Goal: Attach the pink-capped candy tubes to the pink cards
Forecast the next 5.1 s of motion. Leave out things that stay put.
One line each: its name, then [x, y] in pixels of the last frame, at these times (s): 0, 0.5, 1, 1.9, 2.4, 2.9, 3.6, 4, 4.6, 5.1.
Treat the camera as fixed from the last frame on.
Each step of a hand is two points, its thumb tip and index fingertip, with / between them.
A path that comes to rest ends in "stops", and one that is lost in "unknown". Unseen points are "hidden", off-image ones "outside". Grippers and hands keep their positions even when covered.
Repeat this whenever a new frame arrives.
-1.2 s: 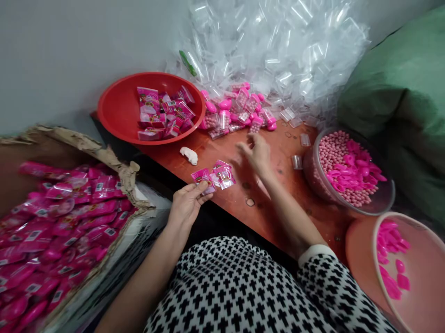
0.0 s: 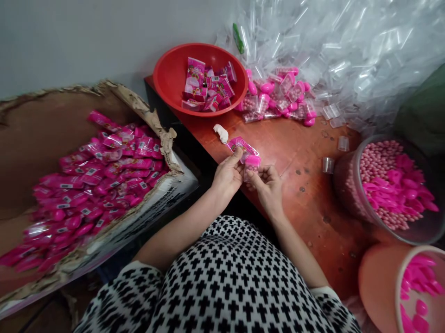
pink printed sleeve card: [240, 147] [244, 146] [248, 146] [145, 136] hidden hidden hidden hidden hidden hidden
pink-capped candy tube: [251, 169] [251, 168] [250, 167] [133, 135] hidden hidden hidden hidden hidden hidden
pink-capped candy tube: hidden hidden hidden hidden hidden hidden hidden [297, 153] [255, 169] [255, 168]
pink-capped candy tube: hidden hidden hidden hidden hidden hidden [302, 132] [288, 133] [298, 154] [298, 154]
left hand: [243, 145]/[243, 152] [255, 153]/[249, 160] [258, 156]/[253, 163] [157, 143]/[191, 137] [251, 165]/[254, 160] [258, 161]/[255, 162] [248, 155]/[243, 159] [242, 152]/[240, 155] [241, 147]/[241, 151] [255, 153]/[250, 157]
right hand: [249, 171]/[254, 171] [248, 171]/[253, 170] [250, 169]/[253, 169] [266, 158]/[269, 158] [265, 160]/[267, 162] [256, 156]/[259, 151] [304, 124]/[304, 121] [290, 137]/[290, 134] [258, 169]/[255, 170] [256, 170]/[254, 168]

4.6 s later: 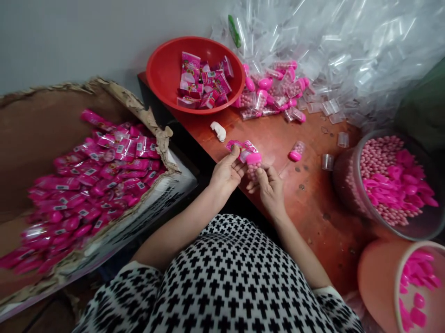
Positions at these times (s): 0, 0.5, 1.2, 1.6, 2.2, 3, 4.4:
pink printed sleeve card: [238, 149] [243, 145] [249, 147] [229, 143] hidden hidden hidden
pink-capped candy tube: [254, 167] [254, 166] [252, 165] [237, 153] hidden hidden hidden
pink printed sleeve card: hidden hidden hidden hidden [246, 152] [250, 166] [237, 150]
pink-capped candy tube: [297, 152] [297, 152] [297, 152] [297, 152] [297, 152] [297, 152] [252, 171]
left hand: [239, 145]/[239, 149] [254, 151]/[249, 155] [256, 156]/[253, 163] [232, 153]/[234, 157] [244, 155]/[246, 150] [255, 167]/[249, 170] [242, 147]/[241, 154]
right hand: [257, 167]/[254, 168] [254, 169]/[253, 166] [258, 169]/[260, 164] [255, 164]/[258, 161] [263, 160]/[263, 165] [272, 155]/[266, 150] [256, 176]/[252, 175]

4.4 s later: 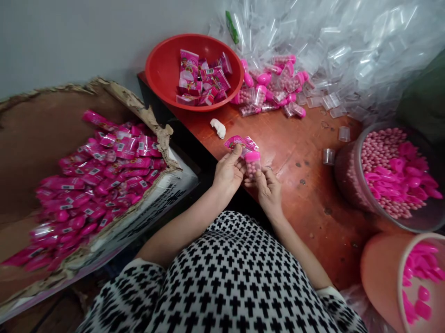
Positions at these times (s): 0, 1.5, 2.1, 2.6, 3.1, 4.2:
pink printed sleeve card: [237, 145] [248, 141] [248, 150] hidden hidden hidden
pink printed sleeve card: hidden hidden hidden [246, 148] [249, 147] [235, 150]
left hand: [242, 143]/[241, 150] [260, 153]/[256, 160] [257, 162]/[254, 166] [213, 142]/[213, 129] [247, 152]/[250, 148] [234, 153]/[232, 156]
right hand: [256, 171]/[252, 170] [258, 168]/[254, 167] [256, 169]/[258, 165] [264, 158]/[263, 162] [262, 152]/[264, 151] [287, 104]/[291, 103]

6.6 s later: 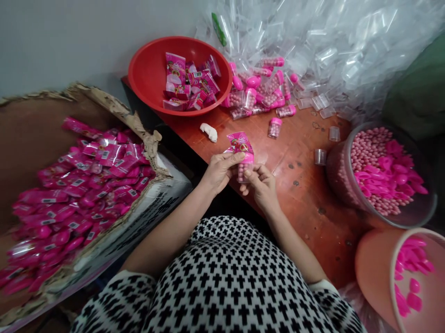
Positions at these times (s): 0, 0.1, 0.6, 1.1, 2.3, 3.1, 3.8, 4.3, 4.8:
pink printed sleeve card: [241, 145] [242, 144] [244, 148] [242, 150] [234, 155] [177, 160] hidden hidden hidden
pink-capped candy tube: [245, 168] [246, 166] [246, 172] [245, 166] [238, 170] [171, 153] hidden hidden hidden
pink printed sleeve card: hidden hidden hidden hidden hidden [237, 153] [244, 151] [245, 159] [235, 161]
left hand: [247, 155]/[244, 164] [248, 156]/[246, 163] [254, 161]/[249, 169] [253, 162]/[251, 168] [244, 165]/[241, 171] [160, 161]/[186, 163] [247, 162]/[250, 158] [250, 161]/[249, 164] [240, 161]/[234, 167]
right hand: [246, 170]/[246, 171] [246, 170]/[247, 171] [246, 170]/[248, 172] [245, 170]/[248, 170] [241, 176]/[244, 172] [232, 172]/[238, 169] [260, 156]/[263, 157] [249, 155]/[255, 147] [275, 124]/[281, 133]

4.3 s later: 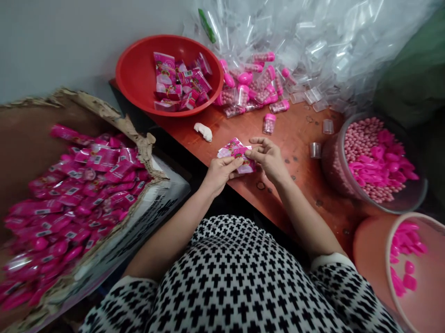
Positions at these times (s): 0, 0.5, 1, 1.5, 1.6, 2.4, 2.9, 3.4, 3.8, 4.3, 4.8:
pink printed sleeve card: [240, 156] [230, 159] [220, 155] [225, 157] [223, 155] [226, 151] [234, 147] [241, 146] [251, 167] [232, 145] [237, 144]
pink-capped candy tube: [269, 123] [268, 122] [263, 141] [258, 160] [262, 157] [240, 170] [240, 170] [242, 170] [245, 184] [238, 164] [242, 165]
left hand: [245, 158]/[245, 161] [236, 158]/[230, 165] [220, 145]/[218, 150] [221, 148]/[220, 151] [220, 147]/[219, 151] [234, 149]/[232, 153] [243, 155]/[241, 163] [249, 158]/[245, 167] [254, 175]/[249, 184] [238, 152]/[237, 158] [246, 156]/[244, 163]
right hand: [244, 152]/[250, 143] [269, 120]/[275, 129] [263, 139]/[265, 147] [259, 165]/[261, 154] [261, 162]/[262, 159] [242, 169]/[240, 169] [242, 169]/[240, 170] [246, 167]/[242, 172] [250, 149]/[253, 153] [240, 169]/[244, 166] [241, 171]/[245, 170]

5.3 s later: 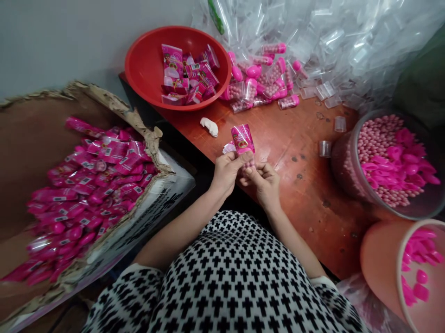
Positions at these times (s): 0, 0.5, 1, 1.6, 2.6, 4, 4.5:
pink printed sleeve card: [243, 140] [241, 142] [245, 147] [247, 149] [248, 147] [242, 152] [241, 152]
left hand: [253, 151]/[249, 159] [250, 151]/[247, 159] [252, 161]/[251, 166] [252, 157]/[249, 163] [243, 161]/[245, 159] [246, 154]/[245, 163] [246, 157]/[242, 159]

